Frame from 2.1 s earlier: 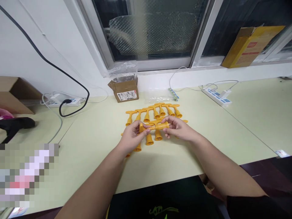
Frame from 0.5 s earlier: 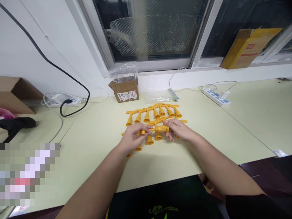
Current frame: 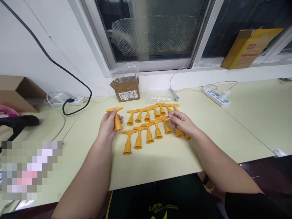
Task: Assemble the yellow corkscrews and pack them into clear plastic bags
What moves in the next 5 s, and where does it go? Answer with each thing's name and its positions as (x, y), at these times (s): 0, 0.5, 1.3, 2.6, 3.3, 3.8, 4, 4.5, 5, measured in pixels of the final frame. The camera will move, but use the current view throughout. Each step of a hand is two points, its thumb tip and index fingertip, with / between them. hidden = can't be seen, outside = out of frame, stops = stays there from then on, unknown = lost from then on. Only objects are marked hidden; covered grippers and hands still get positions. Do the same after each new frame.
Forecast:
yellow T-handled corkscrew: (117, 119) (118, 124) stops
clear plastic bag with colorful header: (161, 96) (161, 96) (161, 96) (161, 96) (159, 96) (160, 97) (160, 97) (169, 78) (155, 111)
left hand: (117, 109)/(115, 113) (121, 121)/(115, 116) (106, 113)/(105, 114) (100, 114)/(105, 114) (101, 115)/(106, 113) (101, 116)/(105, 114) (102, 116)/(106, 114) (105, 117)/(105, 114) (123, 124)/(136, 114)
right hand: (168, 116)/(169, 118) (170, 116)/(171, 116) (192, 104)/(195, 108) (178, 100)/(178, 97) (166, 101)/(165, 96) (167, 105)/(165, 100) (168, 104)/(165, 100) (178, 95)/(175, 91) (173, 114)/(171, 109)

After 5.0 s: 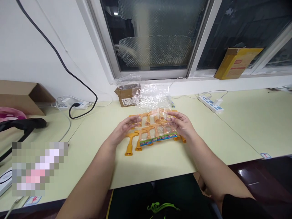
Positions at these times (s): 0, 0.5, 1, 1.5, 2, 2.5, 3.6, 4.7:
yellow T-handled corkscrew: (183, 138) (183, 138) (184, 136) (184, 139) (182, 135) (181, 135) (182, 136) (186, 133)
yellow T-handled corkscrew: (176, 135) (176, 135) (176, 135) (176, 135) (176, 135) (171, 133) (176, 131) (178, 126)
clear plastic bag with colorful header: (155, 116) (137, 121) (139, 122) (140, 122) (140, 122) (140, 123) (142, 152) (140, 123)
left hand: (128, 126)/(138, 118) (126, 121)/(124, 117) (128, 122)/(126, 118) (129, 123)/(127, 118) (129, 123)/(127, 119) (129, 124)/(127, 119) (137, 142)/(143, 132) (133, 131)/(138, 130)
right hand: (171, 119)/(169, 114) (179, 124)/(176, 123) (178, 130)/(173, 125) (178, 132)/(176, 128) (182, 128)/(181, 126) (175, 128)/(173, 126) (181, 125)/(179, 127) (186, 123)/(185, 120)

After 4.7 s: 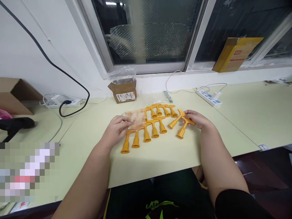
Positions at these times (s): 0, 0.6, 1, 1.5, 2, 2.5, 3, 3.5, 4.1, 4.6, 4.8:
yellow T-handled corkscrew: (184, 128) (187, 128) (175, 124) (165, 123) (167, 121) (173, 121) (180, 121) (182, 126) (185, 129) (181, 130) (181, 128)
yellow T-handled corkscrew: (176, 120) (177, 117) (167, 115) (160, 115) (158, 105) (149, 100) (156, 103) (153, 113) (149, 121) (148, 122) (151, 118)
clear plastic bag with colorful header: (136, 119) (130, 126) (131, 126) (135, 128) (145, 130) (145, 144) (149, 137) (145, 129) (141, 125) (139, 123) (138, 125)
left hand: (128, 128)/(134, 126) (143, 128)/(148, 126) (149, 123)/(153, 125) (149, 119)/(151, 122) (155, 118)/(157, 120) (157, 117)/(149, 102) (151, 110)/(151, 112) (148, 105)/(147, 108) (141, 99)/(138, 102) (139, 99)/(137, 101) (141, 98)/(137, 94)
right hand: (183, 118)/(182, 115) (181, 115)/(186, 114) (170, 109)/(174, 109) (165, 110)/(163, 107) (164, 103)/(172, 106) (157, 105)/(164, 100) (161, 109)/(165, 103) (159, 114)/(159, 112) (162, 122)/(158, 123) (159, 123)/(160, 125) (158, 116)/(162, 118)

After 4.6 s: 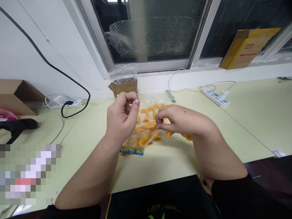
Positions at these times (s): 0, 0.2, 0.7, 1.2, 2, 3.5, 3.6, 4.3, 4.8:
yellow T-handled corkscrew: (186, 136) (187, 134) (187, 130) (191, 110) (178, 102) (150, 107) (149, 110) (142, 118) (143, 124)
yellow T-handled corkscrew: (147, 136) (152, 133) (145, 113) (135, 126) (136, 128) (139, 130) stops
clear plastic bag with colorful header: (140, 128) (139, 130) (143, 113) (142, 119) stops
left hand: (139, 102)/(137, 103) (141, 101)/(137, 96) (136, 108)/(133, 104) (135, 108)/(133, 112) (143, 112)/(138, 117) (146, 105)/(140, 112) (147, 106)/(141, 112) (143, 104)/(140, 106) (142, 103)/(137, 106)
right hand: (162, 126)/(162, 129) (160, 120)/(165, 122) (163, 113)/(169, 114) (193, 71)/(194, 80) (198, 66)/(184, 78) (156, 103)/(155, 101) (155, 106)/(154, 105) (151, 115)/(150, 110) (149, 111)/(149, 116)

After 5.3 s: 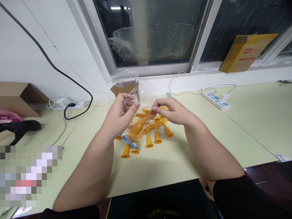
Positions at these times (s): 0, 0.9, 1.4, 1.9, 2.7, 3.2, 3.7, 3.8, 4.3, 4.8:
yellow T-handled corkscrew: (141, 122) (143, 118) (143, 124) (153, 103) (156, 116) (154, 122) (154, 121) (154, 122) (152, 125) (152, 123)
yellow T-handled corkscrew: (138, 126) (139, 119) (138, 122) (151, 96) (150, 114) (149, 114) (150, 116) stops
clear plastic bag with colorful header: (139, 122) (137, 111) (137, 117) (147, 82) (151, 108) (152, 110) (151, 110) (151, 111) (149, 116) (149, 116)
left hand: (140, 105)/(134, 102) (126, 93)/(122, 99) (133, 98)/(127, 102) (121, 99)/(126, 101) (154, 127)/(151, 122) (147, 123)/(146, 123) (147, 125)/(142, 120) (147, 125)/(142, 120) (141, 120)/(143, 118) (148, 128)/(144, 118)
right hand: (153, 110)/(153, 115) (156, 113)/(155, 94) (151, 110)/(153, 113) (172, 83)/(174, 91) (163, 116)/(165, 111) (171, 109)/(168, 112) (167, 113)/(170, 113) (167, 114)/(170, 113) (165, 115)/(167, 115) (161, 119)/(162, 115)

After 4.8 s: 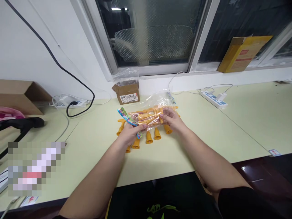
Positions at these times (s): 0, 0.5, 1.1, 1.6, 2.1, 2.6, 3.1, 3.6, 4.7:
yellow T-handled corkscrew: (151, 120) (151, 119) (152, 123) (151, 123) (151, 120) (150, 122) (154, 123) (153, 118) (157, 119)
left hand: (147, 124)/(144, 115) (145, 125)/(143, 118) (143, 128)/(143, 119) (146, 124)/(144, 118) (135, 114)/(139, 117) (133, 112)/(136, 117) (146, 125)/(145, 120) (150, 126)/(147, 120) (143, 117)/(144, 116)
right hand: (160, 115)/(161, 112) (162, 112)/(162, 108) (161, 114)/(161, 111) (160, 115)/(164, 112) (162, 111)/(166, 112) (161, 115)/(163, 112) (162, 113)/(164, 110) (153, 122)/(152, 118) (156, 119)/(154, 116)

